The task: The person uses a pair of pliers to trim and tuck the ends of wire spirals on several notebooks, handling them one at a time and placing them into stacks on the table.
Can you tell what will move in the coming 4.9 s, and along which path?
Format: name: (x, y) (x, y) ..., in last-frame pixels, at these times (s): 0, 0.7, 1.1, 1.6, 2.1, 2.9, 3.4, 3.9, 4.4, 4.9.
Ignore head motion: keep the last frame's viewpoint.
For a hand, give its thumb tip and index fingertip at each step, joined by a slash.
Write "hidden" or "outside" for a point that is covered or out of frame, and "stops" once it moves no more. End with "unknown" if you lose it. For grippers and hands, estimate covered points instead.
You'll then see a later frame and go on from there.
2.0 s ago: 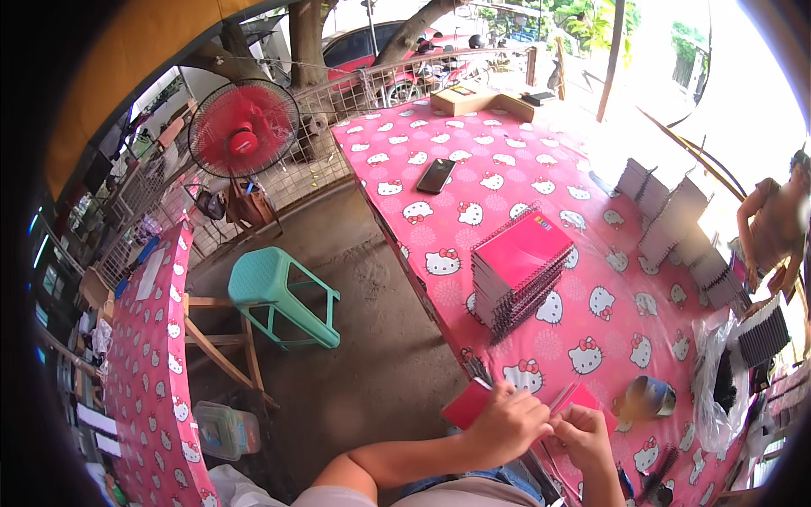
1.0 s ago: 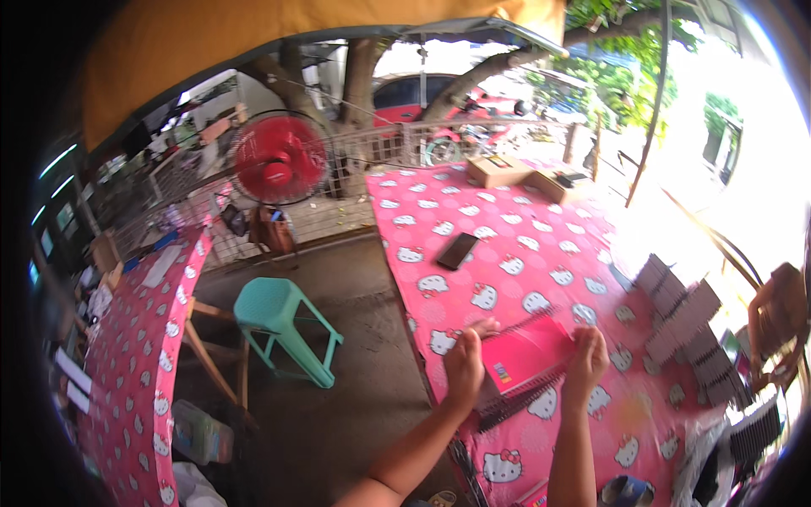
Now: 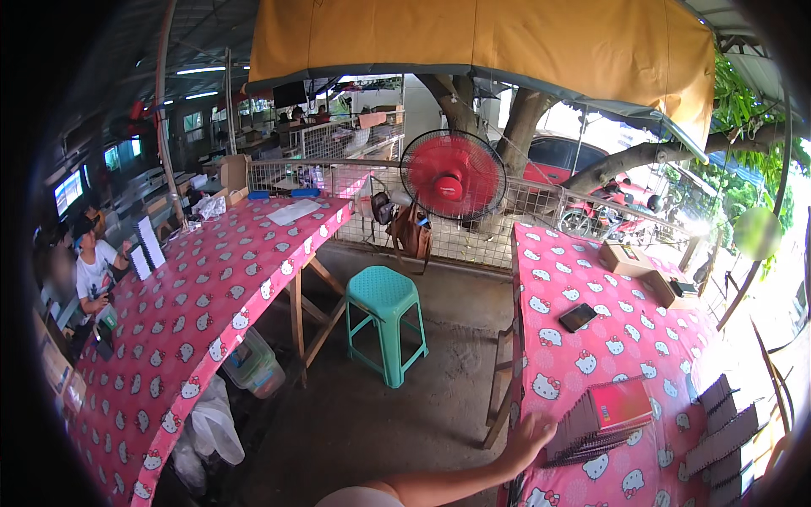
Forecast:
left hand: (552, 426)/(547, 413) outside outside/(585, 493) outside outside outside outside outside outside outside

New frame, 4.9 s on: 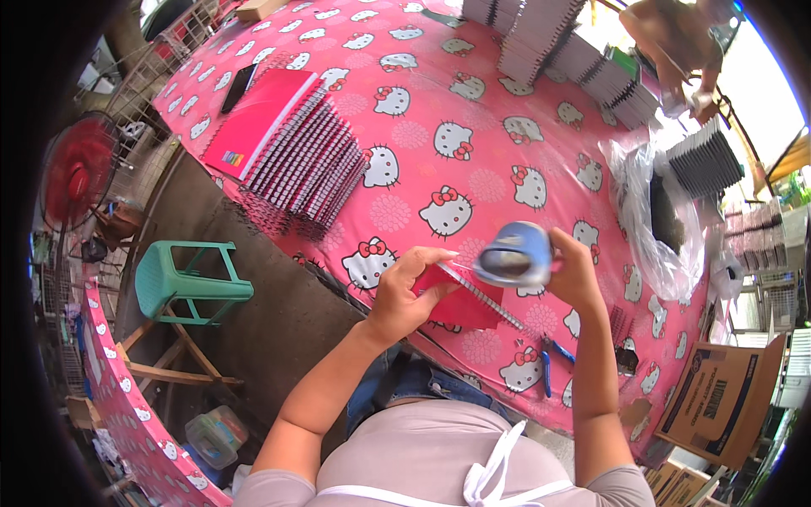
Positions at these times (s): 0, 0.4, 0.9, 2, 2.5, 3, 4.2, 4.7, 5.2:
pink spiral notebook: (464, 302) (459, 304) (466, 294) (360, 323) (263, 126) (264, 119) stops
pink spiral notebook: hidden hidden hidden (431, 301) (431, 301) (475, 289) (467, 294) (475, 298) (475, 318)
blue slide sandal: (516, 256) (525, 234) (565, 250) stops
blue-handled pliers: (551, 357) (551, 357) (546, 365) hidden hidden (566, 348) (566, 348) (566, 348) hidden
black wire spiral: (492, 304) (492, 299) (494, 292) hidden (313, 143) (319, 132) hidden hidden hidden
left hand: (452, 283)/(456, 257) (434, 276)/(445, 260) (470, 331)/(468, 325) (381, 291)/(376, 269) (201, 139)/(247, 121) (294, 255)/(278, 234) (478, 301)/(479, 288) (483, 302)/(489, 288) (493, 296)/(495, 286)
right hand: (530, 268)/(536, 245) (551, 256)/(560, 229) (525, 368)/(548, 347) (429, 301)/(382, 269) (315, 80)/(324, 65) (489, 287)/(508, 278) (586, 322)/(591, 313) (515, 314)/(514, 298) (527, 318)/(536, 305)

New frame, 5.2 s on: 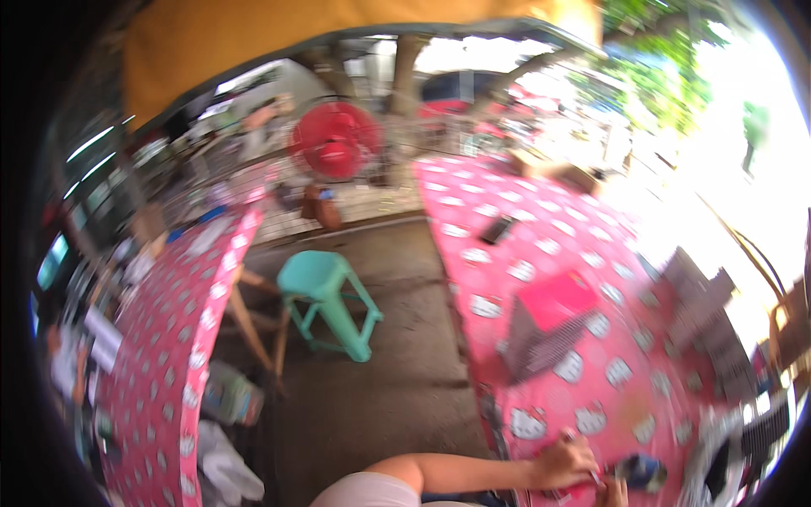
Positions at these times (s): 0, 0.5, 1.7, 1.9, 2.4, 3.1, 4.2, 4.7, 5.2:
pink spiral notebook: (577, 479) hidden hidden hidden (578, 434) (576, 444) (577, 452) hidden hidden
left hand: (586, 476)/(592, 470) (585, 470)/(590, 465) (582, 468)/(588, 458) (583, 458)/(591, 449) (576, 436)/(583, 427) (580, 448)/(584, 436) (584, 455)/(594, 446) (580, 452)/(586, 449) (581, 457)/(588, 455)
right hand: (599, 497)/(607, 493) (598, 470)/(604, 470) (630, 471)/(646, 460) (632, 468)/(647, 457) (637, 464)/(649, 455) (595, 456)/(604, 441) (605, 466)/(609, 461) (585, 477)/(594, 467) (578, 471)/(591, 464)

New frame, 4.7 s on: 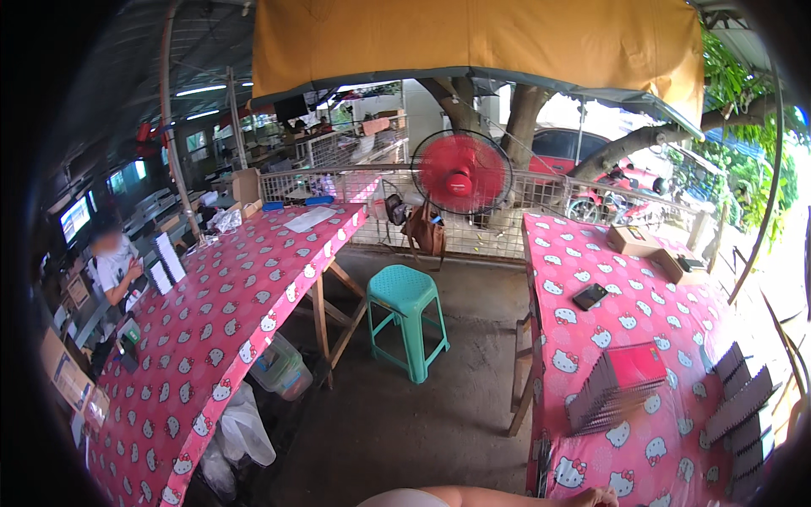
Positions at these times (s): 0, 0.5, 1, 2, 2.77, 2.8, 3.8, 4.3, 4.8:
pink spiral notebook: hidden hidden hidden outside outside outside (628, 369) (634, 362) (634, 362)
pink spiral notebook: hidden hidden hidden hidden (603, 503) (603, 503) (603, 503) (603, 503) outside
left hand: outside outside outside/(613, 503) (589, 505)/(601, 502) outside/(615, 506) outside/(613, 505) (605, 349)/(609, 340) (585, 347)/(590, 334) (578, 489)/(585, 462)
right hand: outside outside outside outside outside outside/(621, 506) (661, 365)/(663, 366) (636, 491)/(648, 488) outside

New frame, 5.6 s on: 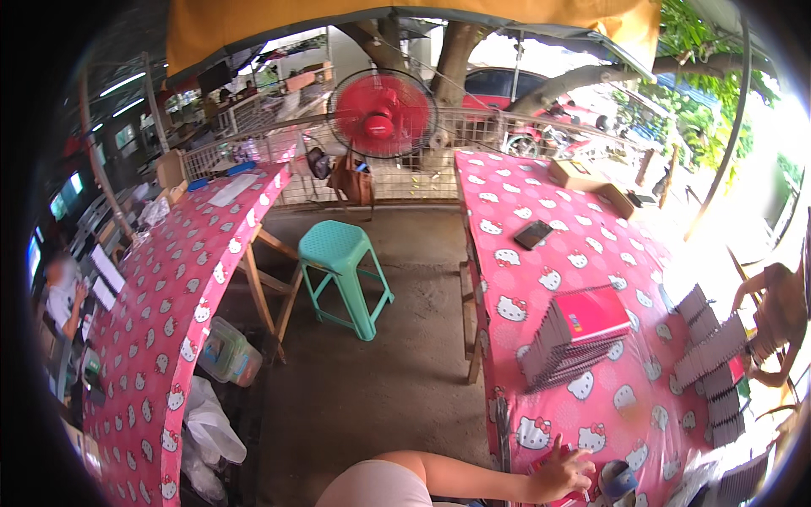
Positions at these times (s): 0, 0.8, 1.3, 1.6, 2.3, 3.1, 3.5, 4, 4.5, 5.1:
right hand: outside (578, 498)/(588, 493) (587, 496)/(591, 490) (587, 493)/(593, 489) (585, 492)/(593, 488) (585, 504)/(595, 494) outside/(596, 506) (586, 486)/(595, 482) (592, 486)/(596, 481) (602, 495)/(617, 487)

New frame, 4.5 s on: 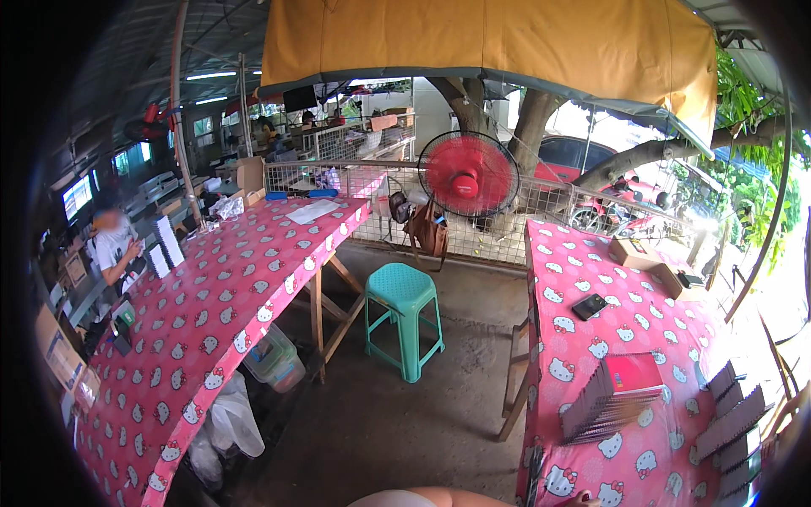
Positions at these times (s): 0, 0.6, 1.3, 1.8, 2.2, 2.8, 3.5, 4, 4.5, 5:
left hand: outside outside outside outside outside outside outside outside (571, 503)/(584, 499) outside/(586, 505)

